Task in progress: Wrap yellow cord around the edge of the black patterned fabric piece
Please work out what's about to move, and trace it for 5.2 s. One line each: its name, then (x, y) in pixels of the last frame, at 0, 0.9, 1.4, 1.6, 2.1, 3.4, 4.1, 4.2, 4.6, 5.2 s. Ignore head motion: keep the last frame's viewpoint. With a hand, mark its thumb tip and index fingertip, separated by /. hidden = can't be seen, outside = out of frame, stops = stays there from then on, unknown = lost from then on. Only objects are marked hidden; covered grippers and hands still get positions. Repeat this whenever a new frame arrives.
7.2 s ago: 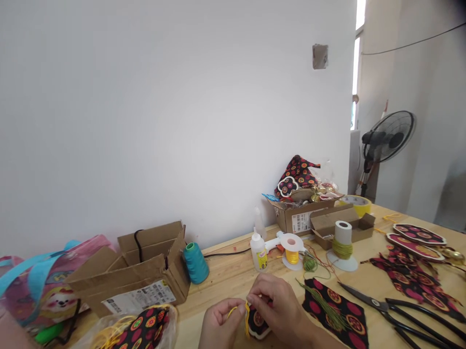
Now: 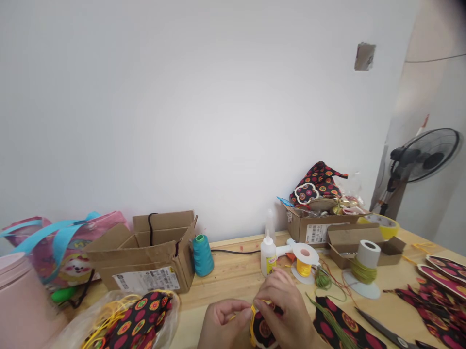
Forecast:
left hand: (253, 309)/(254, 309) (251, 306)/(251, 305) (252, 308)/(253, 309) (249, 302)/(249, 303) (248, 306)/(249, 304) (250, 304)/(246, 304) (250, 309)/(245, 288) (249, 309)/(245, 287) (248, 307)/(245, 287) (255, 313)/(250, 293)
right hand: (258, 299)/(259, 312) (261, 291)/(261, 304) (263, 291)/(262, 303) (261, 304)/(247, 307) (252, 312)/(243, 309) (253, 314)/(248, 307) (251, 309)/(254, 308) (252, 305)/(256, 304) (255, 309)/(250, 310) (270, 316)/(266, 314)

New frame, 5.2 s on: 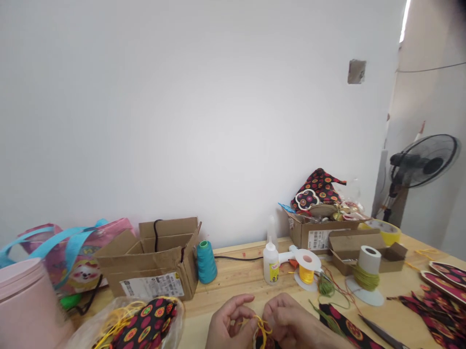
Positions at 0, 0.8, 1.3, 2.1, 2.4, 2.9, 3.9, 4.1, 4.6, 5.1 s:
yellow cord: (259, 323) (257, 317) (257, 318) (257, 315) (257, 318) (257, 318) (255, 313) (255, 314) (255, 314) (259, 316)
left hand: (259, 318)/(254, 298) (254, 313)/(249, 296) (260, 317)/(260, 320) (262, 315)/(261, 323) (260, 315)/(261, 324) (257, 314)/(263, 319) (254, 316)/(257, 310) (256, 317)/(257, 311) (256, 313)/(258, 312) (258, 314)/(261, 315)
right hand: (274, 321)/(270, 319) (256, 312)/(254, 322) (259, 309)/(256, 319) (263, 293)/(265, 307) (258, 307)/(254, 295) (258, 306)/(257, 320) (260, 302)/(260, 315) stops

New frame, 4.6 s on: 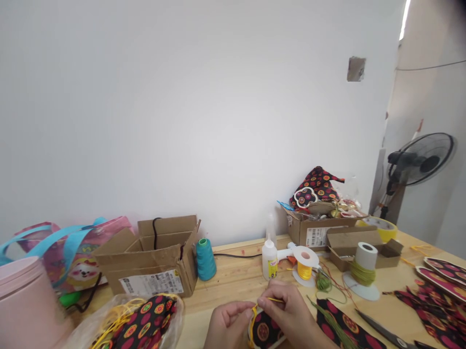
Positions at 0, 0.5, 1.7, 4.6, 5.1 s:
black patterned fabric piece with white edge: (265, 331) (268, 332) (268, 333) (264, 320) (262, 321)
right hand: (259, 297)/(260, 311) (260, 295)/(261, 310) (259, 300)/(259, 313) (261, 311)/(251, 304) (259, 314)/(248, 309)

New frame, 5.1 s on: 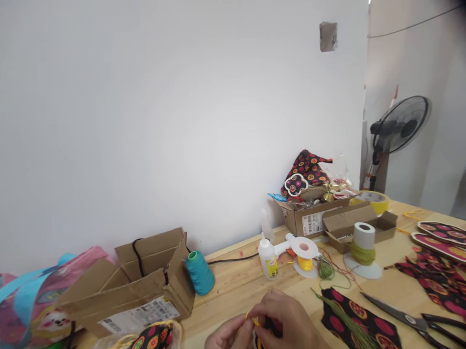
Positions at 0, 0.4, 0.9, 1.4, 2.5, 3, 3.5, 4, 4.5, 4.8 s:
yellow cord: (254, 321) (249, 320) (258, 323) (261, 327) (265, 334) (261, 331) (255, 327) (259, 325) (256, 324) (257, 332)
black patterned fabric piece with white edge: (267, 334) (265, 338) (272, 337) (275, 344) (279, 345) (278, 343) (275, 337) (277, 335) (275, 335) (276, 339)
right hand: (262, 327)/(250, 323) (259, 322)/(248, 322) (261, 320)/(258, 323) (265, 318)/(264, 318) (270, 316)/(271, 321) (269, 308)/(271, 316) (272, 293)/(271, 297) (271, 295)/(271, 300) (271, 289)/(272, 295) (270, 298)/(262, 290)

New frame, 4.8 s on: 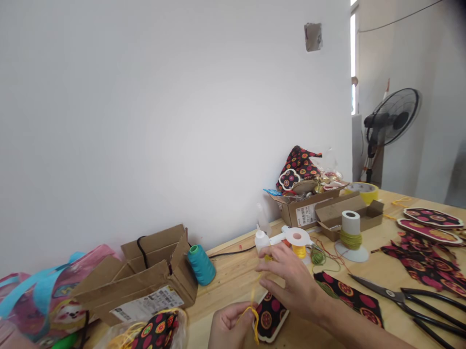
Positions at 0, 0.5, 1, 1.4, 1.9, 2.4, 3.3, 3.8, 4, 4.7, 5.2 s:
yellow cord: (253, 311) (252, 311) (255, 307) (255, 308) (255, 305) (256, 302) (256, 301) (259, 307) (259, 308) (252, 306) (251, 309)
left hand: (255, 309)/(257, 304) (256, 310)/(260, 306) (259, 312)/(260, 303) (261, 309)/(265, 306) (259, 307)/(262, 303) (255, 302)/(259, 299) (255, 305)/(256, 297) (257, 308)/(259, 308) (259, 309)/(258, 309) (249, 303)/(250, 311) (248, 302)/(247, 314)
right hand: (264, 281)/(257, 275) (252, 310)/(247, 311) (255, 300)/(250, 306) (251, 303)/(249, 308) (254, 294)/(254, 298) (254, 290)/(256, 295) (256, 289)/(256, 292) (254, 295)/(253, 297) (253, 296)/(252, 298) (252, 304)/(250, 311) (260, 311)/(255, 321)

